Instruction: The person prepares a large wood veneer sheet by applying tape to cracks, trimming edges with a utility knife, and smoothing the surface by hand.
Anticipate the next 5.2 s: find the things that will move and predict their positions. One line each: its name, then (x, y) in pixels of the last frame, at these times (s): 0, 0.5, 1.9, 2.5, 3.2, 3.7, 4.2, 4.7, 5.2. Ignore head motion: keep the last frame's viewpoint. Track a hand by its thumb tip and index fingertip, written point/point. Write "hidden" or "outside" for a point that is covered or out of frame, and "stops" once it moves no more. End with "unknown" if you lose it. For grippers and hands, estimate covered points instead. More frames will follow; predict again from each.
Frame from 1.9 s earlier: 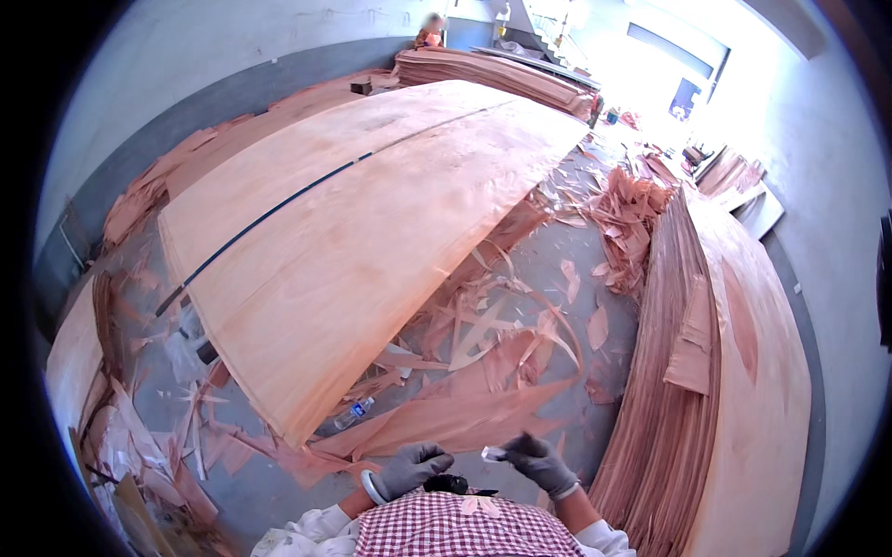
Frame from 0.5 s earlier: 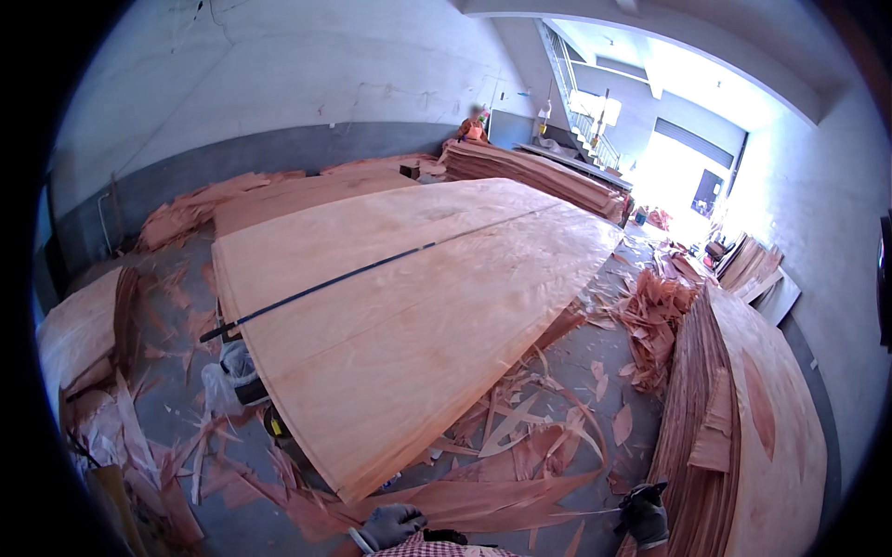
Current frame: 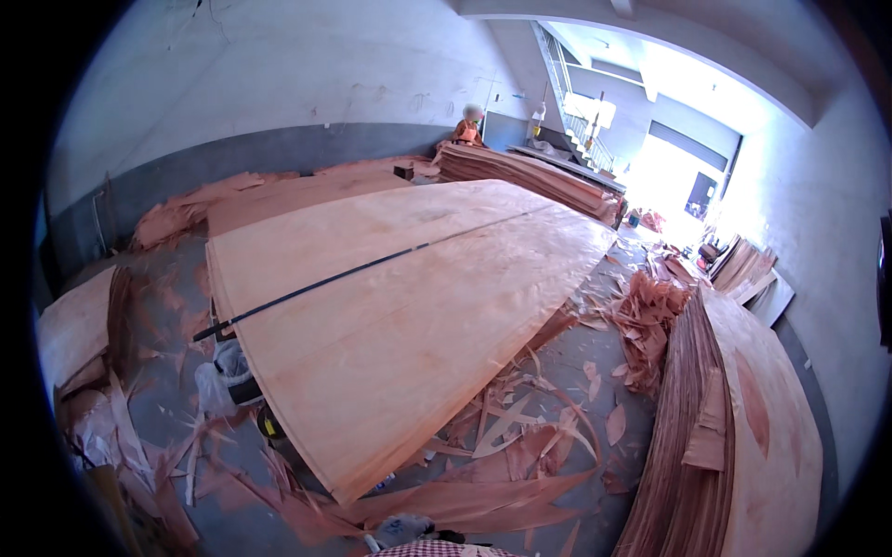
utility knife: hidden hidden (482, 496) (474, 506) (472, 513) (461, 514) (455, 515) (462, 521) (503, 518)
left hand: (436, 536)/(430, 531) (425, 529)/(427, 520) (366, 441)/(346, 416) (363, 439)/(347, 419) (364, 439)/(348, 419) (362, 439)/(344, 419) (359, 440)/(345, 418) (354, 441)/(340, 420) (360, 431)/(350, 409)
right hand: (592, 538)/(583, 525) (550, 544)/(544, 526) (475, 508)/(462, 501) (469, 516)/(456, 506) (471, 531)/(458, 516) (462, 533)/(447, 516) (455, 536)/(438, 516) (461, 541)/(444, 519) (504, 537)/(488, 514)

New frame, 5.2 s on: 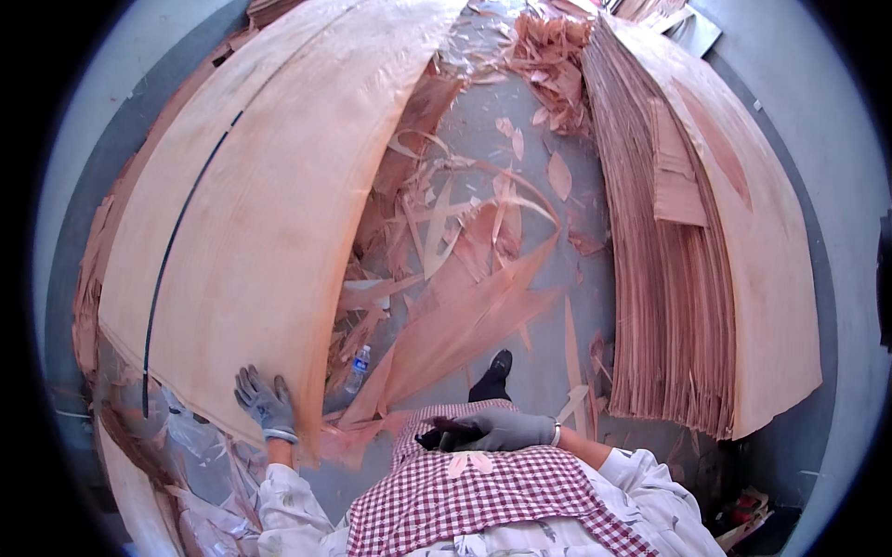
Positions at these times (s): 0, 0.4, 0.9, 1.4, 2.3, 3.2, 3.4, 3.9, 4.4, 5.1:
utility knife: (447, 423) (521, 361) (503, 346) (494, 339) (496, 219) outside outside outside outside (416, 22)
long forked veneer strip: (453, 327) (453, 327) (453, 327) (459, 331) (449, 230) outside (561, 31) outside (304, 56) (303, 93)
left hand: (273, 379)/(248, 368) (311, 234)/(301, 212) unknown
right hand: (459, 454)/(429, 424) (518, 375)/(511, 374) (508, 343)/(506, 342) (495, 330)/(493, 328) (508, 207)/(509, 207) outside outside outside outside (422, 19)/(420, 19)

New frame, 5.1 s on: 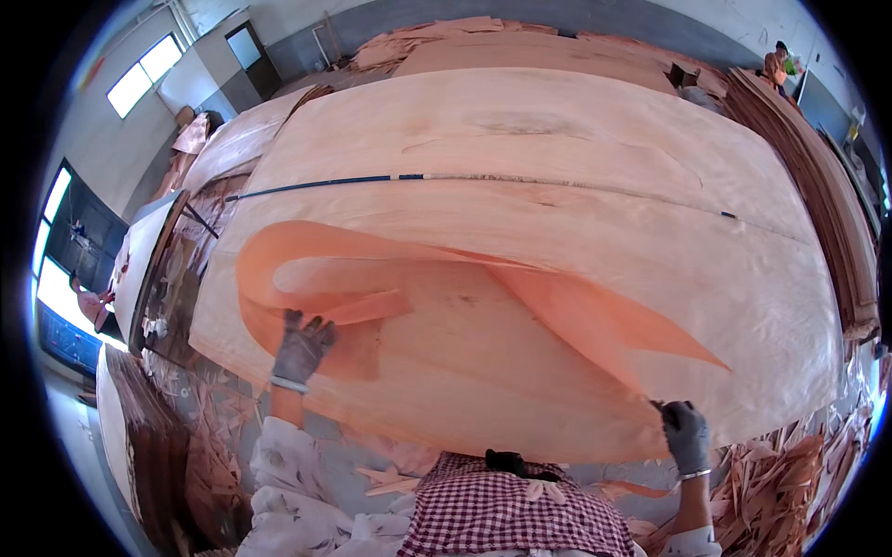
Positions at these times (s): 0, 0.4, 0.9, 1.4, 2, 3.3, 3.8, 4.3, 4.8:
utility knife: (661, 408) (747, 299) (726, 332) (708, 357) (755, 364) (662, 364) (692, 523) outside outside
long forked veneer strip: (467, 265) (510, 267) (545, 118) (485, 153) (574, 200) (562, 183) (518, 167) (557, 183) (557, 183)
narrow curled veneer offcut: hidden hidden hidden hidden hidden (673, 406) (667, 475) (616, 521) (616, 521)
left hand: (291, 320)/(306, 311) (278, 230)/(303, 250) (283, 135)/(305, 141) (361, 279)/(364, 276) (449, 298)/(454, 289) (640, 365)/(630, 360) (678, 266)/(712, 244) (585, 283)/(584, 288) (605, 300)/(610, 287)
right hand: (669, 416)/(670, 412) (756, 309)/(757, 303) (807, 143)/(803, 123) (705, 374)/(702, 354) (741, 372)/(759, 361) (654, 378)/(658, 381) (682, 519)/(690, 513) outside outside

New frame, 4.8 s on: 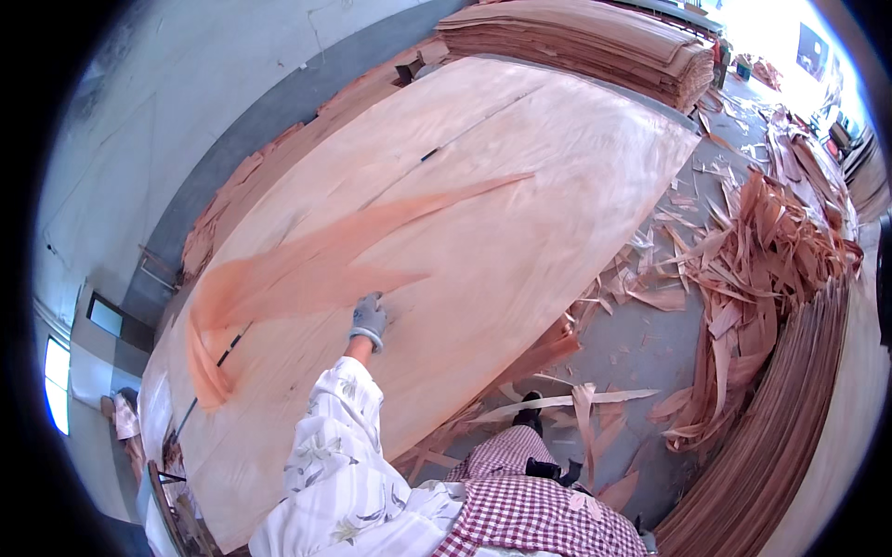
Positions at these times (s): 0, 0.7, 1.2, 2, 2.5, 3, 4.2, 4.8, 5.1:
utility knife: (627, 484) (664, 410) (677, 436) (727, 400) (729, 384) (733, 367) hidden hidden (272, 369)
wide jagged veneer piece: hidden hidden (754, 349) (754, 349) (752, 354) (755, 350) (812, 217) outside (281, 278)
left hand: (378, 308)/(377, 296) (367, 235)/(366, 223) (372, 149)/(369, 140) (618, 169)/(614, 154) unknown
right hand: (633, 529)/(632, 526) (659, 427)/(654, 426) (672, 447)/(670, 447) (729, 406)/(727, 407) (737, 383)/(736, 384) (741, 371)/(737, 371) (811, 218)/(807, 218) (372, 88)/(361, 80) (289, 372)/(269, 368)

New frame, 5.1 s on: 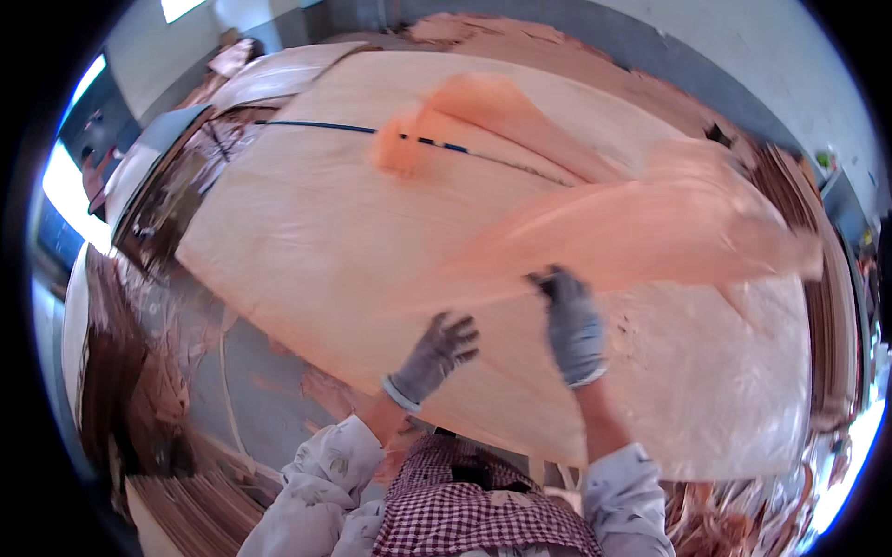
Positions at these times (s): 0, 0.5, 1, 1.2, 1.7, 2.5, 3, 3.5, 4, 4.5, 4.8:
utility knife: (539, 283) (610, 329) (667, 256) (719, 275) (630, 375) (662, 390) (645, 399) (497, 294) (486, 304) (524, 333) (639, 396)
wide jagged veneer piece: (627, 230) (579, 268) (537, 231) (561, 225) (560, 301) (565, 290) (557, 307) (554, 299) (572, 317) (581, 323) (583, 325)
left hand: (443, 336)/(460, 325) (370, 314)/(377, 309) (375, 203)/(380, 202) (398, 207)/(404, 207) (409, 245)/(410, 248) (414, 201)/(418, 197) (399, 262)/(405, 251) (408, 268)/(408, 255) (404, 269)/(404, 255) (490, 306)/(492, 285) (493, 307)/(496, 286)
right hand: (554, 310)/(539, 279) (591, 347)/(592, 328) (653, 265)/(649, 259) (695, 282)/(695, 273) (618, 381)/(619, 375) (646, 397)/(647, 392) (639, 410)/(639, 406) (504, 310)/(513, 316) (496, 317)/(500, 318) (546, 350)/(542, 350) (655, 404)/(650, 403)

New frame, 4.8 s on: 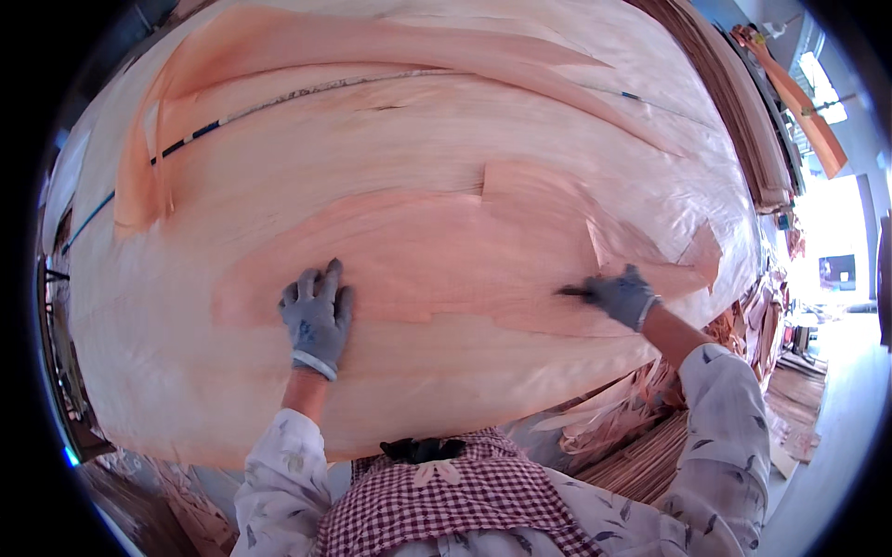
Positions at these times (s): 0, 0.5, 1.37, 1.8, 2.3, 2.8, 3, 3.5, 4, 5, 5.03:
utility knife: (573, 291) (346, 247) (574, 262) (601, 315) (678, 287) (672, 140) (634, 11) (490, 261) (507, 254) (516, 377) (516, 409)
wide jagged veneer piece: (467, 251) (419, 264) (459, 253) (473, 246) (479, 252) (498, 101) (432, 75) (351, 157) (328, 180) (199, 301) (199, 301)
left hand: (346, 293)/(335, 266) (356, 290)/(345, 268) (346, 292)/(335, 265) (347, 290)/(335, 265) (344, 292)/(333, 265) (346, 290)/(336, 263) (345, 292)/(334, 265) (352, 290)/(337, 263) (278, 295)/(267, 283) (266, 492)/(262, 488) (279, 501)/(274, 498)
right hand: (597, 296)/(589, 294) (379, 251)/(383, 244) (583, 278)/(591, 274) (609, 332)/(617, 334) (663, 289)/(662, 284) outside (606, 49)/(591, 30) (496, 280)/(502, 272) (497, 279)/(507, 272) (518, 399)/(507, 381) (514, 427)/(497, 403)

